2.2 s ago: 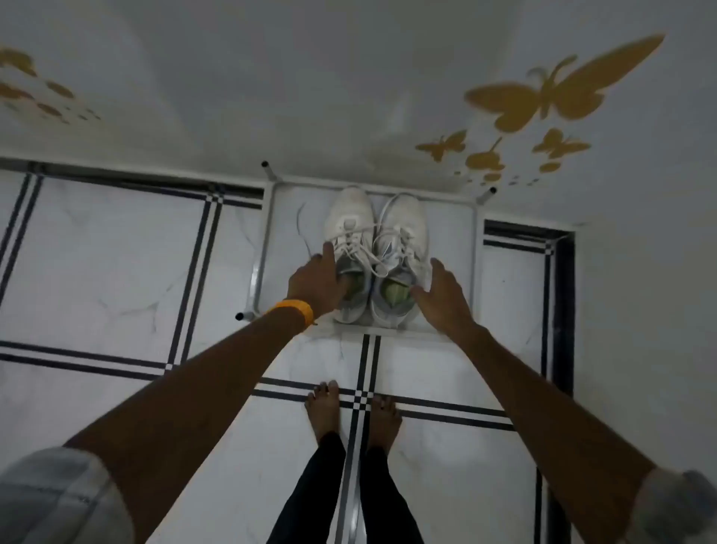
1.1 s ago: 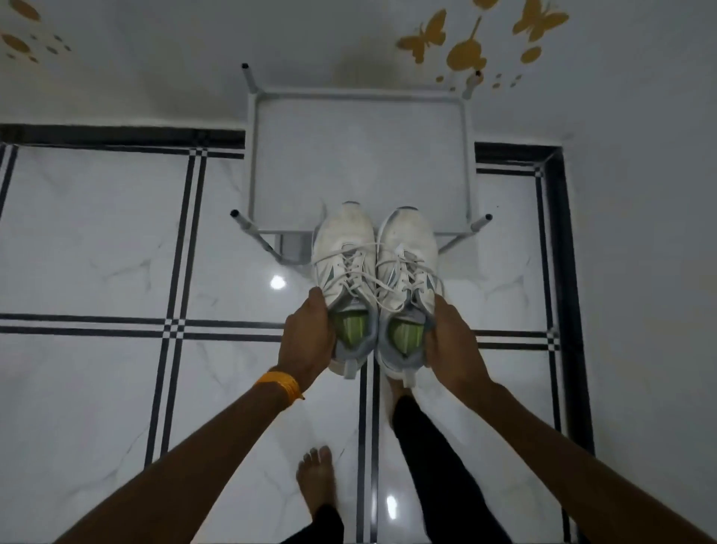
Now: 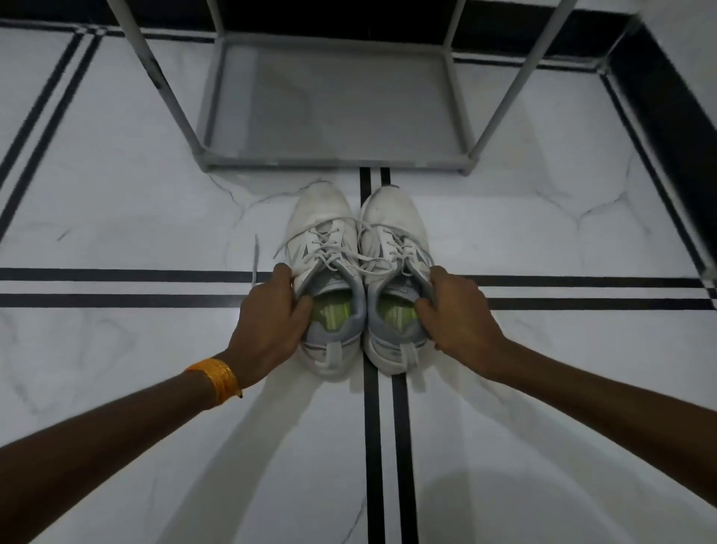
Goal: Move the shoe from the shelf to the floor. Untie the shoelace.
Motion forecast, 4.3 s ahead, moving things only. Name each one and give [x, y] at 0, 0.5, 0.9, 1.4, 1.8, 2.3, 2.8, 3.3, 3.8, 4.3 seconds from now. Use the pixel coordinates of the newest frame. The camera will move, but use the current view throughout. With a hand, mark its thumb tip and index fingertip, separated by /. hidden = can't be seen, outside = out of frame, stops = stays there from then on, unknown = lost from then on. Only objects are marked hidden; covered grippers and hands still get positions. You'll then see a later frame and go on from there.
white and grey sneaker: [326, 278] [326, 291] [326, 291] [325, 297] [326, 307] [327, 321] [327, 321] [327, 322] [326, 331] [328, 319]
white and grey sneaker: [395, 278] [402, 317] stops
left hand: [307, 288]/[296, 289] [315, 265]/[316, 261] [312, 254]/[308, 264] [330, 283]/[307, 284] [301, 245]/[257, 269] [335, 217]/[286, 224] [373, 245]/[340, 235] [361, 159]/[346, 186] [369, 213]/[375, 200] [368, 174]/[353, 183]
right hand: [420, 294]/[429, 293] [363, 263]/[358, 256] [351, 263]/[356, 274] [339, 281]/[366, 280] [352, 273]/[382, 275] [393, 204]/[402, 216] [372, 171]/[371, 165] [362, 217]/[355, 195] [387, 9]/[404, 52] [375, 158]/[369, 162]

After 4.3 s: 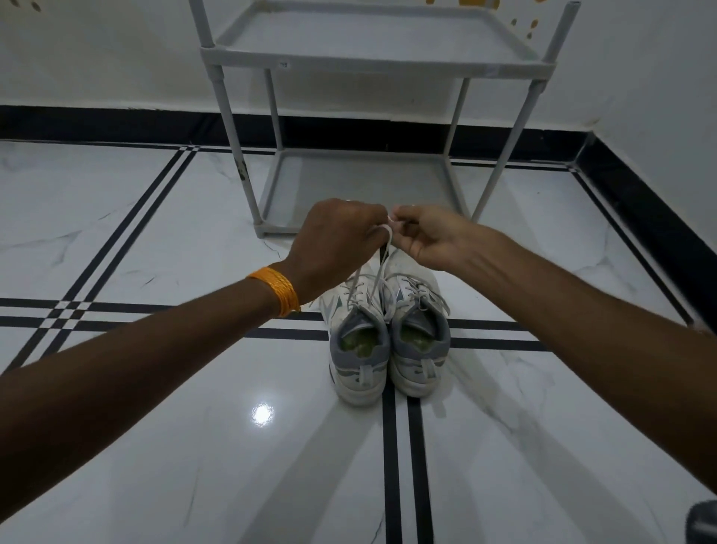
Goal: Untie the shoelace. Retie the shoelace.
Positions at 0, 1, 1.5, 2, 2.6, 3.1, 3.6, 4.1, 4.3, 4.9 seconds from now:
left hand: [387, 218]/[377, 226] [335, 218]/[319, 232] [306, 293]/[299, 295] [328, 318]/[336, 306] [315, 319]/[332, 303] [325, 307]/[322, 311] [348, 272]/[357, 281] [358, 280]/[362, 278] [365, 281]/[347, 274] [361, 278]/[352, 282]
right hand: [391, 215]/[387, 216] [422, 222]/[431, 235] [427, 280]/[428, 264] [397, 308]/[392, 309] [397, 315]/[393, 312] [386, 315]/[387, 319] [368, 272]/[360, 274] [369, 282]/[361, 280] [363, 284]/[367, 279] [367, 293]/[365, 276]

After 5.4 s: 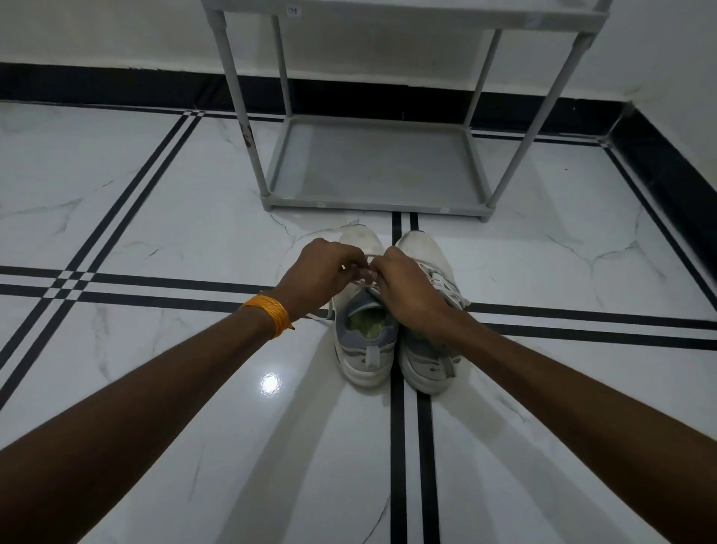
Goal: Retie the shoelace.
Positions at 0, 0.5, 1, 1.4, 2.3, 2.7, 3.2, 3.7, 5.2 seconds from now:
left hand: [368, 266]/[368, 262] [369, 260]/[371, 270] [363, 264]/[366, 270] [341, 286]/[341, 283] [308, 291]/[309, 284] [318, 294]/[317, 291] [340, 269]/[334, 278] [354, 285]/[361, 281] [350, 294]/[344, 286]
right hand: [374, 275]/[369, 274] [375, 269]/[371, 253] [371, 266]/[374, 265] [419, 292]/[414, 291] [419, 290]/[414, 281] [417, 287]/[414, 282] [389, 295]/[390, 297] [385, 294]/[387, 301] [380, 283]/[383, 296]

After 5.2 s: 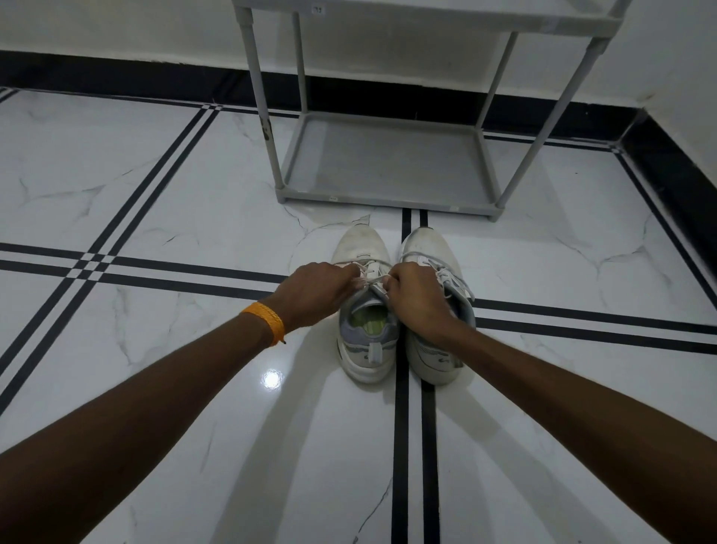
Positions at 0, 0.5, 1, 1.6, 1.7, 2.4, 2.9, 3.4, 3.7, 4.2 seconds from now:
white and grey sneaker: [366, 303] [360, 302] [336, 296] [348, 315] stops
white and grey sneaker: [437, 306] [437, 306] [437, 306] [437, 307] [433, 307] [421, 310] [419, 309] [422, 315] stops
left hand: [361, 284]/[355, 277] [330, 293]/[335, 283] [324, 275]/[315, 270] [425, 291]/[421, 283] [417, 287]/[412, 282] [419, 303]/[400, 299] [416, 298]/[396, 298] [467, 278]/[440, 284] [449, 234]/[427, 254] [440, 253]/[442, 250]
right hand: [390, 275]/[392, 288] [395, 294]/[389, 286] [381, 288]/[370, 277] [453, 289]/[459, 302] [467, 286]/[468, 289] [436, 302]/[460, 305] [437, 298]/[453, 304] [447, 205]/[465, 231] [461, 215]/[452, 201] [469, 187]/[468, 213]

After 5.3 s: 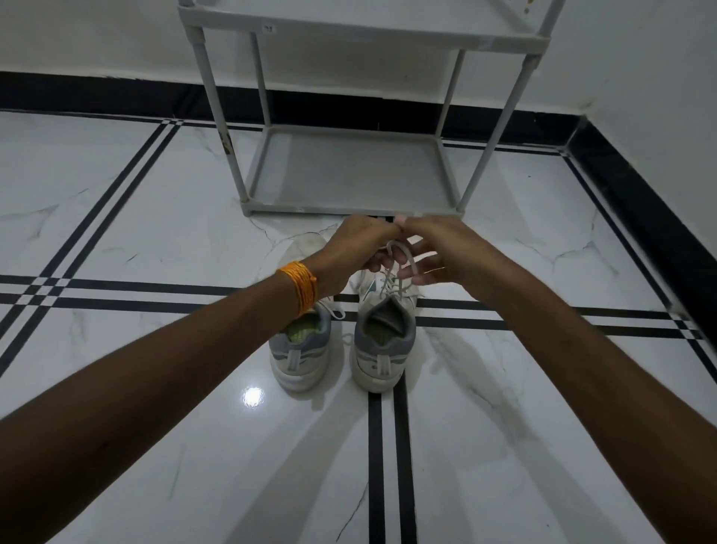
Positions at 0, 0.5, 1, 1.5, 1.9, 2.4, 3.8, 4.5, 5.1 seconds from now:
left hand: [405, 232]/[405, 251] [315, 272]/[315, 271] [369, 283]/[371, 276] [378, 294]/[370, 292] [377, 287]/[368, 294] [362, 295]/[355, 299] [390, 272]/[377, 265] [388, 272]/[383, 274] [387, 273]/[390, 271]
right hand: [396, 220]/[392, 240] [446, 292]/[477, 287] [445, 250]/[467, 267] [401, 302]/[404, 292] [410, 301]/[405, 302] [412, 301]/[408, 303] [396, 279]/[407, 275] [392, 281]/[389, 269] [397, 277]/[395, 285]

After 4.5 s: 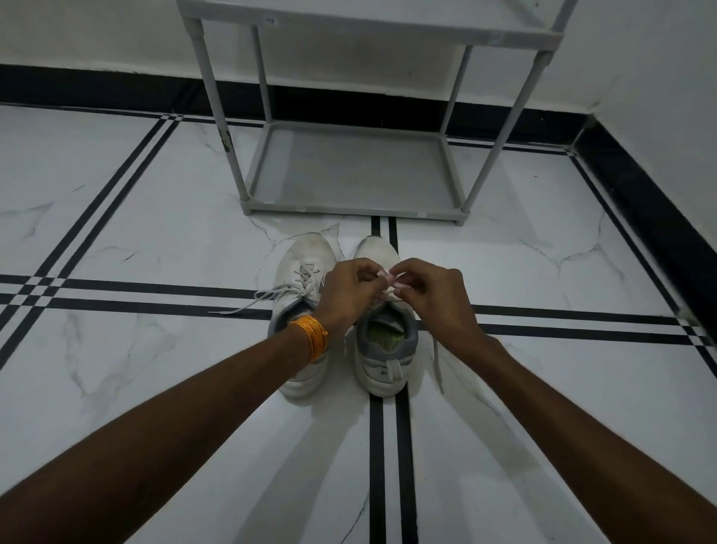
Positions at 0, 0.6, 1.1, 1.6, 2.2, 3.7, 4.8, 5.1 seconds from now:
white and grey sneaker: [300, 306] [300, 306] [300, 306] [300, 306] [300, 306] [300, 306] [300, 306] [293, 321]
left hand: [391, 275]/[386, 277] [390, 277]/[393, 275] [386, 275]/[393, 286] [353, 275]/[354, 271] [353, 293]/[351, 293] [365, 300]/[367, 291] [347, 279]/[360, 254] [297, 332]/[282, 297]
right hand: [395, 285]/[392, 273] [401, 281]/[398, 289] [395, 289]/[396, 272] [421, 277]/[428, 286] [425, 302]/[429, 309] [397, 305]/[407, 316] [416, 303]/[420, 318] [392, 321]/[405, 305]

